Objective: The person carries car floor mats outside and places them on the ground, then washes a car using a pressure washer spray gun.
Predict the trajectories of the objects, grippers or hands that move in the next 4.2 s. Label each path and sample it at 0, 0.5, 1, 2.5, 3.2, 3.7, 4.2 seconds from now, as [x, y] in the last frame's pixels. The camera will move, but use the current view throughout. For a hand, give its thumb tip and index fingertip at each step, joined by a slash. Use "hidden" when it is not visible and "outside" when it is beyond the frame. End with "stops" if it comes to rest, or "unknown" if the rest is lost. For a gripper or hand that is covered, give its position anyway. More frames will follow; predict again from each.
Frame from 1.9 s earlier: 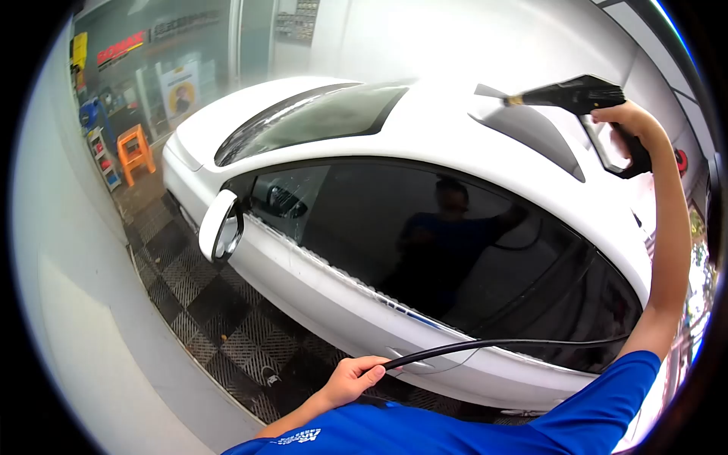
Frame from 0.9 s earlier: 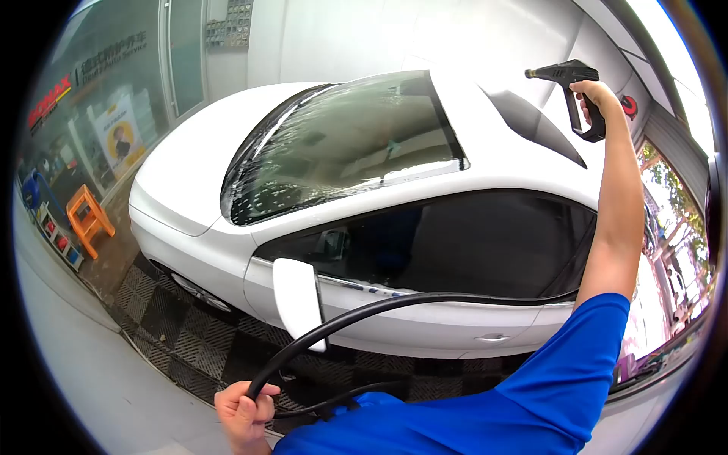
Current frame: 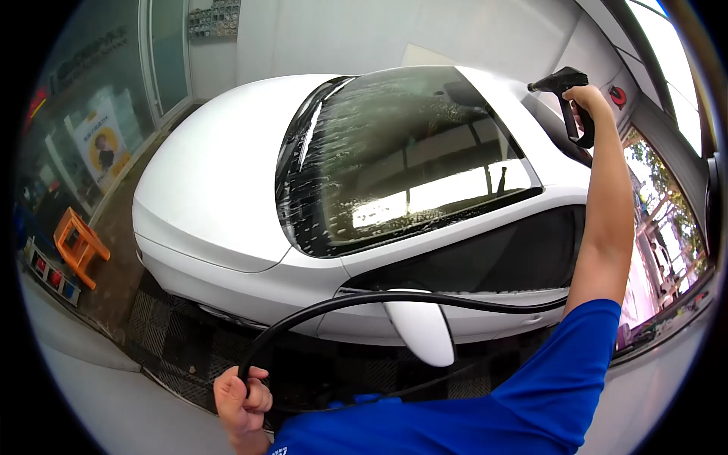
black pressure washer spray gun: [568, 85] [496, 73] [595, 164] [625, 226] [578, 156] [539, 101] [503, 65]
black pressure washer hose: [387, 296] [219, 276] [268, 356] [398, 420] [431, 352] [421, 293] [392, 266]
left hand: [229, 380]/[262, 374] [87, 269]/[112, 278] [165, 321]/[180, 319] [273, 404]/[276, 398] [313, 364]/[321, 364] [313, 326]/[324, 328] [294, 311]/[307, 313]
right hand: [564, 92]/[573, 100] [492, 85]/[510, 108] [596, 185]/[611, 205] [624, 246]/[632, 265] [580, 169]/[590, 178] [538, 112]/[545, 119] [504, 73]/[511, 79]

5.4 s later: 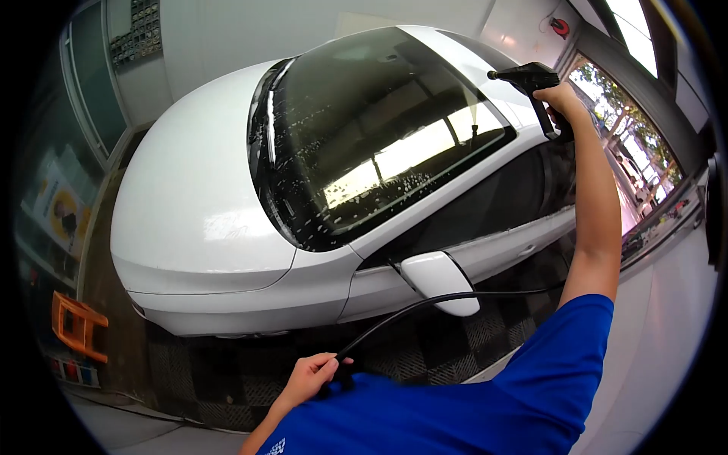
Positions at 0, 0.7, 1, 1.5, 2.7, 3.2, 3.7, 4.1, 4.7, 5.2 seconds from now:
black pressure washer spray gun: [536, 81] [592, 194] [566, 226] [505, 285] [565, 178] [561, 180] [533, 192] [497, 210] [453, 235] [407, 241]
black pressure washer hose: [444, 298] [443, 404] [429, 425] [447, 434] [452, 376] [452, 384] [449, 394] [444, 401] [431, 405] [408, 399]
left hand: [337, 359]/[348, 357] [323, 429]/[333, 426] [309, 439]/[318, 435] [329, 432]/[332, 425] [345, 407]/[345, 400] [355, 408]/[356, 401] [357, 416]/[356, 407] [352, 421]/[352, 413] [338, 422]/[337, 415] [316, 413]/[316, 407]
right hand: [535, 91]/[545, 100] [594, 209]/[600, 219] [568, 243]/[572, 249] [514, 305]/[525, 300] [569, 188]/[574, 199] [570, 195]/[572, 204] [545, 203]/[547, 211] [515, 223]/[516, 229] [466, 248]/[469, 251] [419, 260]/[425, 259]

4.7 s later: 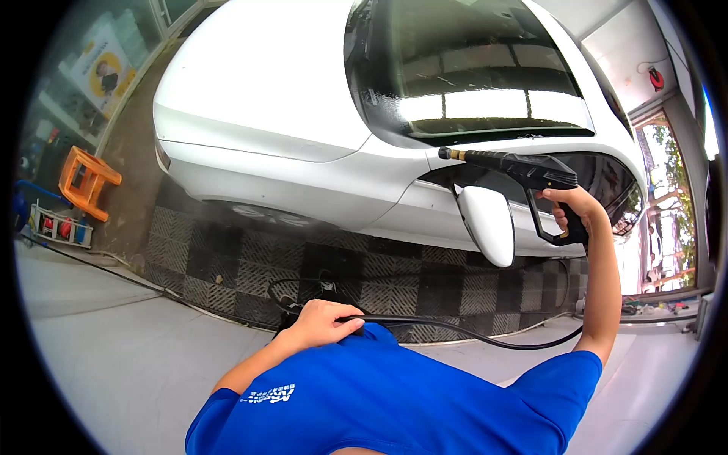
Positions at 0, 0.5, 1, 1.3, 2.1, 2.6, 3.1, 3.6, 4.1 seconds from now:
black pressure washer spray gun: [537, 174] [500, 160] [507, 130] [476, 163] [375, 260] [283, 311] [522, 340] [528, 271] [552, 228]
black pressure washer hose: [461, 330] [441, 316] [435, 274] [425, 293] [267, 308] [251, 340] [289, 308] [285, 300] [277, 255]
left hand: [360, 320]/[360, 313] [341, 303]/[341, 297] [337, 281]/[334, 274] [330, 273]/[328, 265] [222, 266]/[225, 259] [210, 272]/[215, 266] [210, 235]/[212, 230] [212, 221]/[215, 218] [160, 174]/[165, 189]
right hand: [546, 189]/[542, 197] [505, 180]/[508, 183] [505, 151]/[508, 159] [486, 188]/[493, 194] [353, 287]/[361, 296] [268, 339]/[285, 335] [493, 339]/[485, 345] [507, 282]/[508, 299] [539, 226]/[530, 249]

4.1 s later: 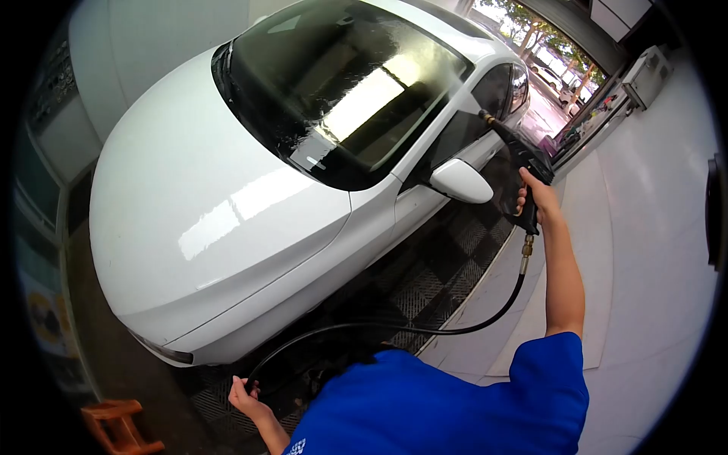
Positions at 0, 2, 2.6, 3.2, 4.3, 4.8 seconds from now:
black pressure washer spray gun: [528, 162] hidden [419, 187] [426, 174] [456, 141] [454, 119]
black pressure washer hose: [387, 326] hidden [222, 312] [233, 303] [243, 279] [235, 265]

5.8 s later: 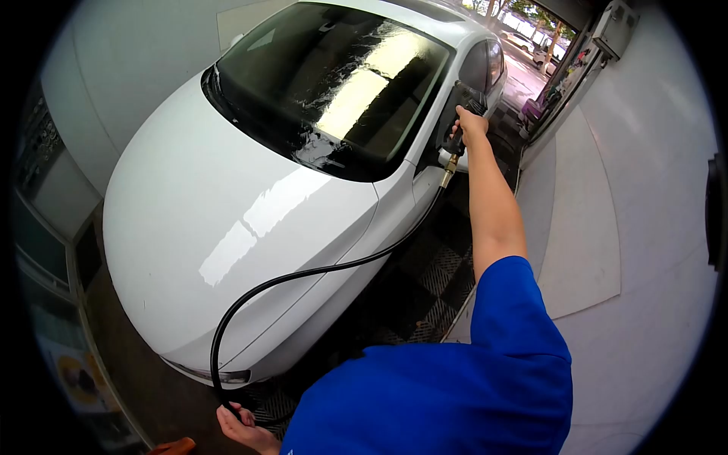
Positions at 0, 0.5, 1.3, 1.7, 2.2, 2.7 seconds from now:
black pressure washer spray gun: [469, 102] [454, 139] [460, 200] [519, 175] [571, 74] [547, 40]
black pressure washer hose: [313, 271] [295, 320] [322, 364] [422, 337] [505, 217] [499, 203]
left hand: [219, 405]/[234, 404] [208, 431]/[221, 430] [212, 431]/[225, 432] [292, 380]/[300, 384] [434, 301]/[426, 289] [429, 279]/[421, 270]
right hand: [457, 102]/[459, 113] [441, 141]/[443, 150] [449, 211]/[457, 222] [513, 192]/[522, 201] [566, 80]/[572, 91] [546, 47]/[554, 58]

